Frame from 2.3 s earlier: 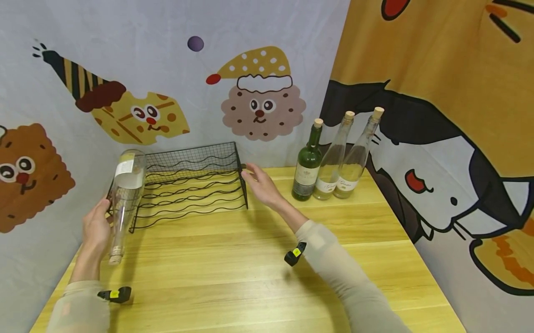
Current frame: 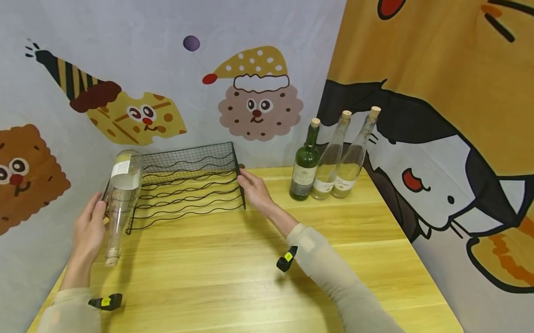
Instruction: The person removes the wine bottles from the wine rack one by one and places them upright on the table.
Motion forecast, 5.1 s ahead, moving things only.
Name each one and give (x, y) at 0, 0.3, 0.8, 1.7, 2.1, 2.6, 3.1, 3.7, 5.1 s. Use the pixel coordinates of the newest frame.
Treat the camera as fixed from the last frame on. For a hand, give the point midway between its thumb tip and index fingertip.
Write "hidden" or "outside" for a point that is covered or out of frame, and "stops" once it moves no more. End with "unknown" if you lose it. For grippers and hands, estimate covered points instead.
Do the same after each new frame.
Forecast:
clear glass bottle with cork and white label: (123, 197) (123, 197) (123, 197) (123, 197) (123, 197) (123, 197) (122, 196) (123, 190) (114, 181)
left hand: (98, 197) (97, 197) (98, 203) (108, 220) (114, 225) (119, 224) (119, 222) (118, 216) (109, 179)

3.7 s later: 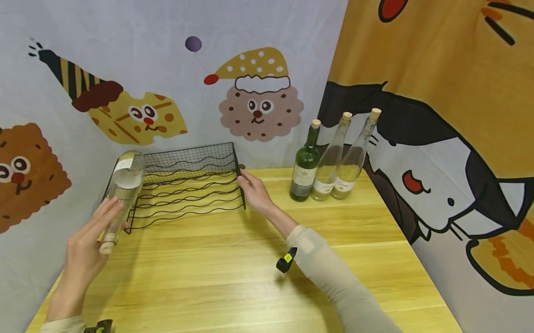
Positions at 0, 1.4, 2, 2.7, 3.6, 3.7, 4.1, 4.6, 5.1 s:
clear glass bottle with cork and white label: (124, 190) (115, 180) (115, 172) (120, 177) (135, 192) (136, 194) (157, 201) (186, 216) (202, 223)
left hand: (118, 215) (110, 178) (108, 169) (104, 170) (110, 178) (112, 179) (135, 187) (173, 196) (197, 198)

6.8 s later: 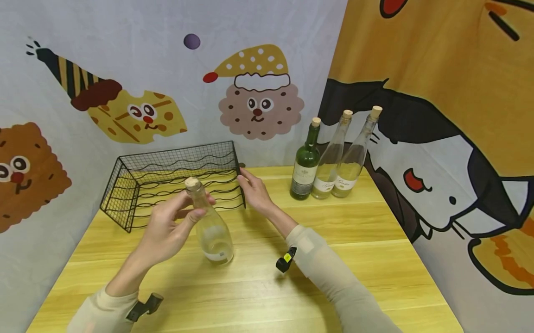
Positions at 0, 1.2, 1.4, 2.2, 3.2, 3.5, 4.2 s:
left hand: (208, 205) (211, 201) (211, 201) (189, 192) (135, 179) (119, 179) (95, 185)

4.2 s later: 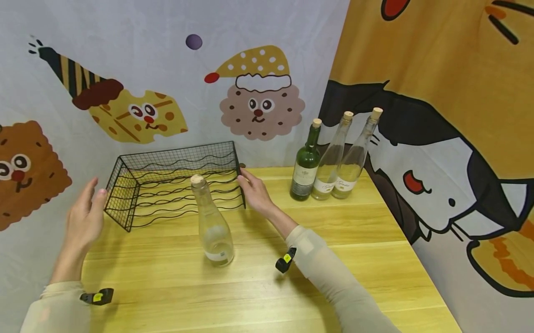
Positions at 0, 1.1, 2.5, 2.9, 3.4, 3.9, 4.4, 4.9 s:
right hand: (240, 170) (240, 171) (242, 170) (242, 167) (231, 174) (207, 192) (197, 193) (196, 194)

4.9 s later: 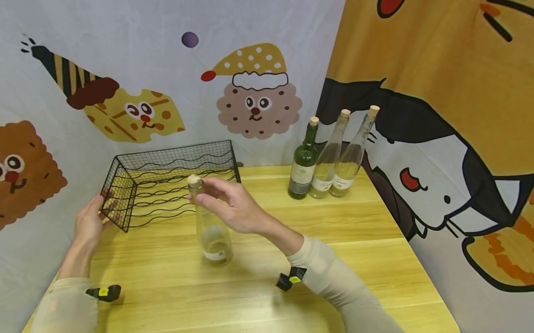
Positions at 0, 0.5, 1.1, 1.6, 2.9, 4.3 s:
clear glass bottle with cork and white label: (211, 229) (221, 227) (251, 207) (265, 190) (281, 167) (281, 165)
right hand: (194, 194) (206, 189) (245, 163) (263, 147) (282, 126) (287, 125)

